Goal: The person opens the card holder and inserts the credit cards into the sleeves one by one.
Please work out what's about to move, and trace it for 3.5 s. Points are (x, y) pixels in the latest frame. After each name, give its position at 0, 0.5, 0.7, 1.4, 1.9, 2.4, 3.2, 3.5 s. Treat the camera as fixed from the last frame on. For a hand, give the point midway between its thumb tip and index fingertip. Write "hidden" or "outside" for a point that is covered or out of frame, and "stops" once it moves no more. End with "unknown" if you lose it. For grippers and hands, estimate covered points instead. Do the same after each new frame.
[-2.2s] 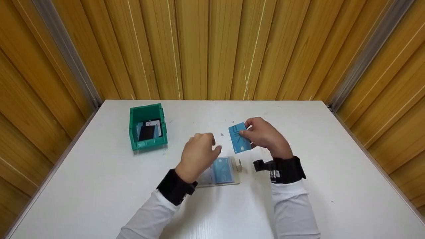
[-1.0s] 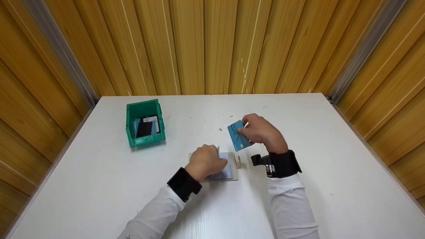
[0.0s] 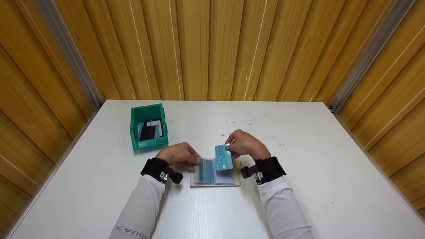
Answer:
blue credit card: (224, 157) (218, 163) (218, 168) (211, 170) (208, 170) (205, 172) stops
right hand: (230, 149) (226, 156) (226, 161) (220, 164) (216, 166) (218, 168) (215, 171) (222, 168)

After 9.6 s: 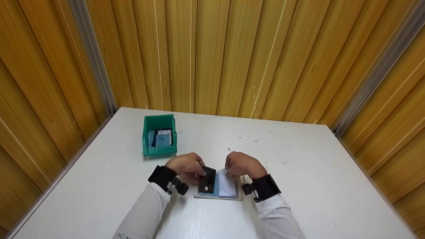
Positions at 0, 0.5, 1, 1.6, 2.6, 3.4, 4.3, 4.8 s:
black credit card: (207, 180) (210, 181) (212, 183) (215, 182) (217, 183) (223, 183) (227, 184) (227, 184)
left hand: (208, 175) (210, 176) (214, 178) (216, 177) (215, 176) (219, 176) stops

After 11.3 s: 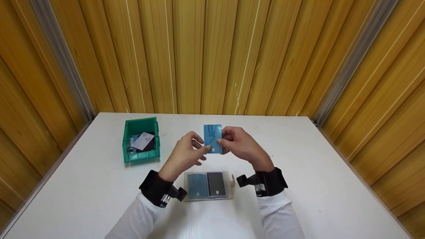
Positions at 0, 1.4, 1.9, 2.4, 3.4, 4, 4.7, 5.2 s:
black credit card: (216, 184) (213, 188) (204, 185) (199, 181) (193, 182) stops
blue credit card: hidden (229, 139) (228, 140) (226, 142) (213, 162) (211, 174) (210, 177) (206, 180)

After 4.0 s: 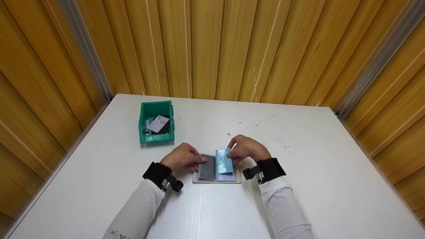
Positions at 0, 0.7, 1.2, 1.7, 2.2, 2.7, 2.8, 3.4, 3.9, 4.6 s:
blue credit card: (224, 161) (222, 163) (218, 166) (218, 165) (214, 167) (207, 167) stops
right hand: (232, 156) (232, 159) (227, 163) (227, 163) (223, 163) (217, 163) stops

